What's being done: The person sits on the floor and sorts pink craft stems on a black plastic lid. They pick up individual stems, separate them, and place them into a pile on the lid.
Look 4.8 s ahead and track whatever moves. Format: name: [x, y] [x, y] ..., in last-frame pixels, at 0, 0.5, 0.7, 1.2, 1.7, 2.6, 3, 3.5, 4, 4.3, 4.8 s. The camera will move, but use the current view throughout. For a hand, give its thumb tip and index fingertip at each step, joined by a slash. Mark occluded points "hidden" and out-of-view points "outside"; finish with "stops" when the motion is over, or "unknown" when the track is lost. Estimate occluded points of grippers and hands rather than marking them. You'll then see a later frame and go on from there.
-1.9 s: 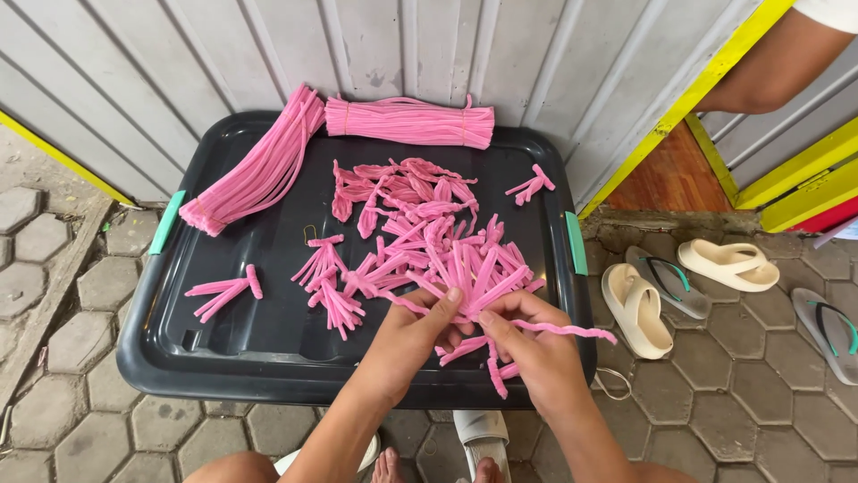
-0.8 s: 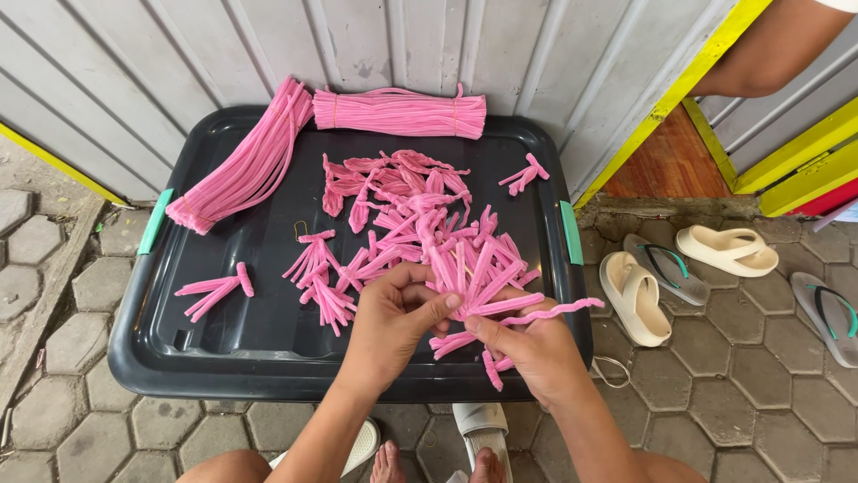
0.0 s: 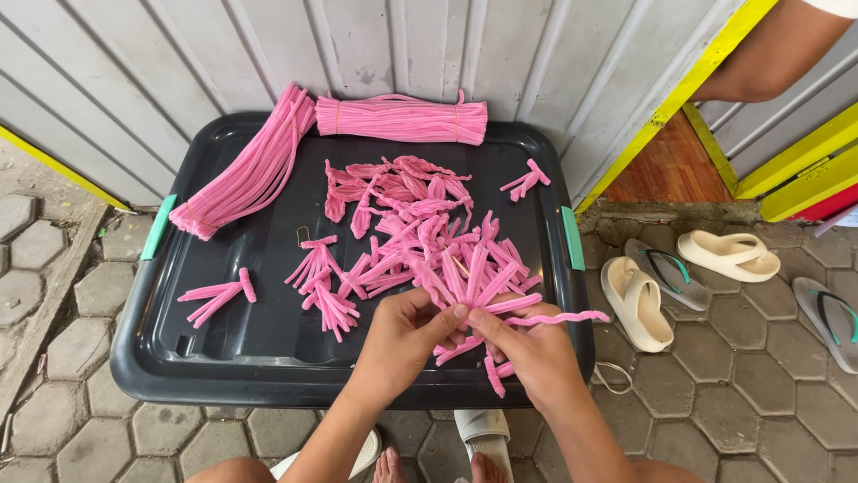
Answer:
pink pipe-cleaner bunch with long twisted ends: [472, 295] [475, 296] [473, 295] [476, 295] [465, 288] [474, 288] [474, 279] [477, 295] [484, 285] [462, 288] [461, 309]
left hand: [465, 308]/[461, 324] [460, 307]/[462, 310] [463, 307]/[463, 305] [472, 314]/[468, 314] [463, 306]/[465, 314] [464, 312]/[463, 314] [461, 302]/[455, 309] [446, 287]/[434, 309] [459, 311]/[455, 312] [467, 308]/[515, 309] [469, 333]/[491, 307]
right hand: [473, 314]/[467, 314] [469, 317]/[468, 326] [475, 311]/[474, 326] [478, 305]/[476, 318] [470, 312]/[469, 306] [471, 310]/[465, 311] [478, 300]/[480, 313] [474, 317]/[480, 332] [493, 306]/[489, 318] [469, 331]/[466, 325] [531, 294]/[512, 292]

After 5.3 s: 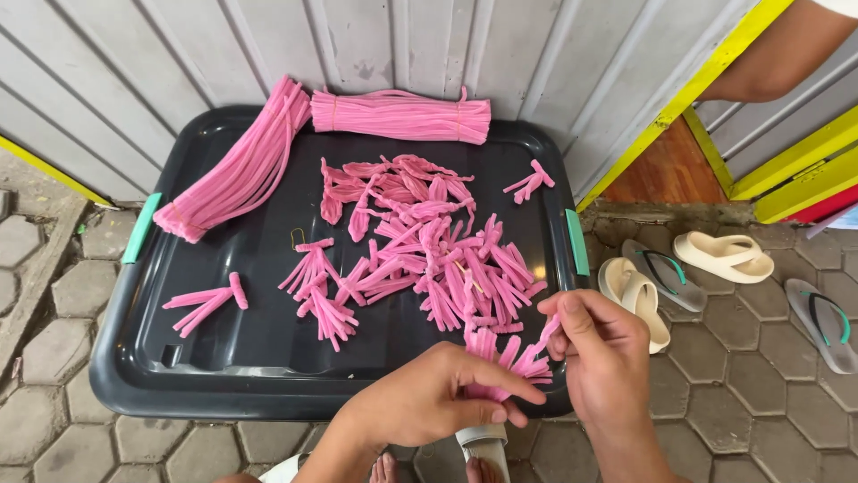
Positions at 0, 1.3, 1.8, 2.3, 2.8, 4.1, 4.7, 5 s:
pink pipe-cleaner bunch with long twisted ends: [503, 362] [481, 368] [483, 388] [467, 313] [466, 315] [494, 349] [476, 375] [482, 405]
left hand: [506, 411]/[542, 402] [496, 413]/[534, 395] [520, 446]/[553, 450] [434, 304]/[483, 257] [458, 319]/[486, 259] [515, 398]/[547, 380] [515, 436]/[527, 425] [501, 440]/[539, 457]
right hand: [568, 300]/[544, 310] [482, 336]/[484, 337] [478, 378]/[468, 382] [520, 295]/[477, 303] [488, 318]/[472, 297] [514, 298]/[503, 308] [475, 360]/[460, 345] [486, 375]/[484, 377]

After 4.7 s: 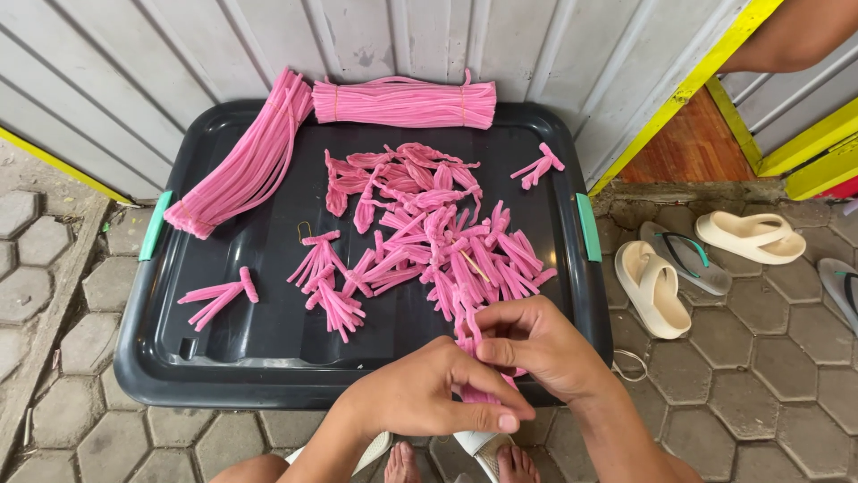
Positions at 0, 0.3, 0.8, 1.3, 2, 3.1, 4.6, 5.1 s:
pink pipe-cleaner bunch with long twisted ends: [477, 365] [480, 396] [459, 328] [455, 305] [460, 316] outside [446, 308] [427, 303]
left hand: [514, 426]/[529, 415] [496, 431]/[539, 447] [427, 327]/[480, 267] [455, 305]/[457, 250] [472, 311]/[481, 300] [445, 448]/outside [472, 324]/[474, 316] [455, 317]/[451, 317]
right hand: [477, 349]/[463, 335] [483, 365]/[484, 367] [510, 280]/[460, 298] [477, 322]/[481, 316] [489, 322]/[491, 325] [515, 449]/[490, 408] [488, 332]/[488, 318] [492, 329]/[488, 321]

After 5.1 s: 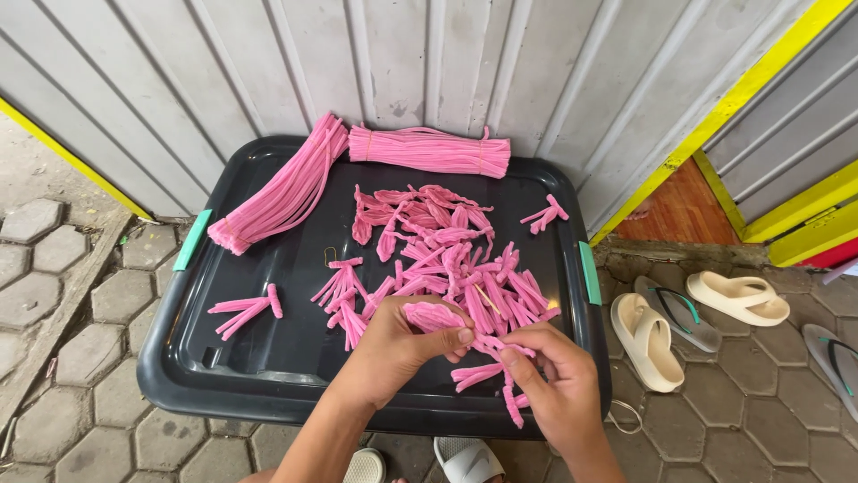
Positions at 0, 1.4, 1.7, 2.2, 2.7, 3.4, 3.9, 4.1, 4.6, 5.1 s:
pink pipe-cleaner bunch with long twisted ends: [449, 323] [458, 332] [447, 307] [464, 326] [468, 321] [463, 310] stops
left hand: [477, 334]/[472, 335] [485, 343]/[478, 356] [476, 306]/[475, 308] [446, 337]/[462, 323] [485, 325]/[476, 312] [485, 328]/[450, 328] [483, 325]/[451, 342] [483, 319]/[466, 336] [453, 290]/[453, 311] [447, 287]/[454, 314]
right hand: [505, 352]/[500, 345] [488, 318]/[490, 314] [475, 344]/[473, 349] [469, 329]/[471, 330] [486, 336]/[492, 327] [487, 336]/[480, 322] [478, 342]/[480, 341] [476, 338]/[486, 344] [480, 336]/[483, 332] [488, 339]/[483, 329]

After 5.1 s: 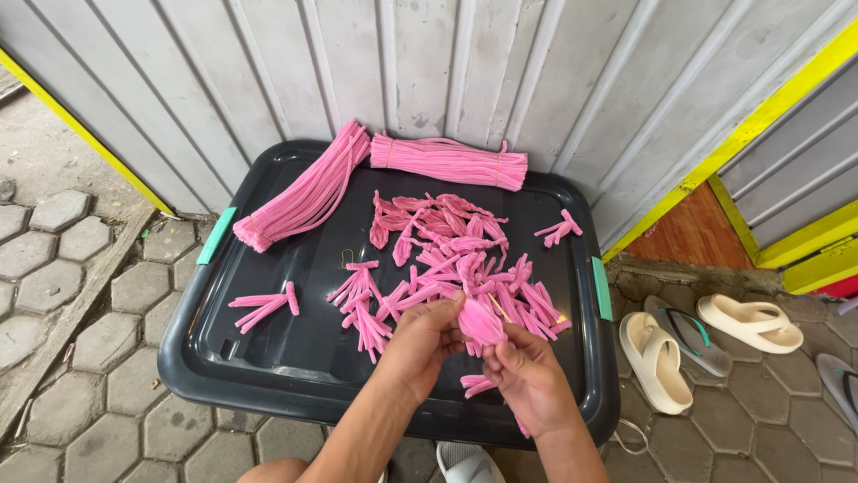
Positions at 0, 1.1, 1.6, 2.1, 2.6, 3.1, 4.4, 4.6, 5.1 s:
pink pipe-cleaner bunch with long twisted ends: [480, 321] [434, 294] hidden hidden hidden hidden hidden hidden hidden
small pink pipe-cleaner bundle with coiled tie: [523, 428] [523, 428] [533, 379] [525, 389] [525, 381] [503, 367] [508, 329] [505, 319] [500, 322]
small pink pipe-cleaner bundle with coiled tie: [477, 384] [477, 384] [477, 384] [477, 384] [508, 372] [485, 391] [488, 375] stops
left hand: [462, 293]/[467, 319] [438, 323]/[438, 316] unknown
right hand: [499, 347]/[494, 336] [502, 379]/[500, 373] [556, 361]/[557, 352] [529, 377]/[529, 374] [520, 357]/[521, 365] [495, 389]/[507, 382] [519, 328]/[517, 321] [516, 325]/[514, 309] [513, 319]/[514, 316]

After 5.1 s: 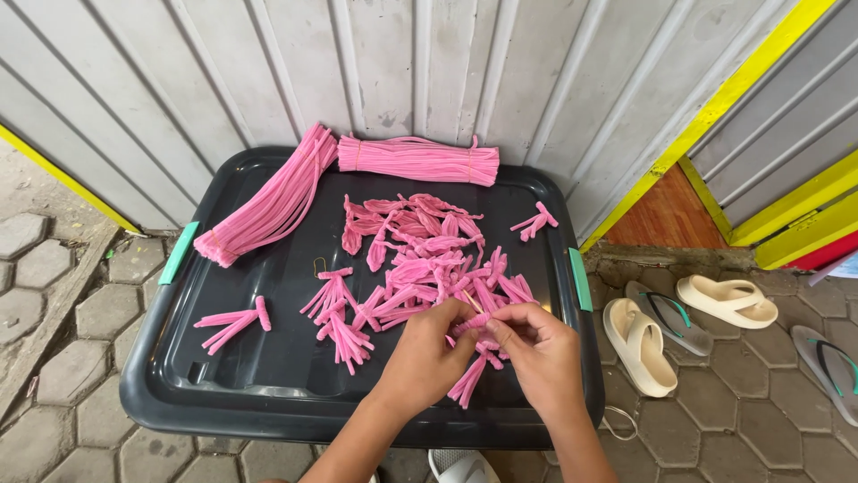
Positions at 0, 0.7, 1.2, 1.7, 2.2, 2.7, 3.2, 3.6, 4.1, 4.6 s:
small pink pipe-cleaner bundle with coiled tie: [476, 327] [450, 302] [491, 309] [480, 296] [463, 291] [405, 248] [511, 301] [525, 319] [510, 316] [492, 307]
left hand: [473, 327]/[481, 328] [404, 286]/[407, 297] [466, 323]/[474, 326] [471, 313]/[477, 329] [458, 304]/[470, 308] [414, 261]/[422, 262] [500, 317]/[484, 342] [506, 335]/[492, 353] [487, 310]/[491, 303] [468, 296]/[476, 297]
right hand: [488, 324]/[489, 320] [524, 315]/[522, 325] [495, 319]/[493, 312] [479, 336]/[478, 330] [470, 349]/[472, 355] [409, 390]/[409, 392] [612, 283]/[606, 292] [613, 299]/[615, 297] [524, 322]/[529, 300] [504, 330]/[502, 322]

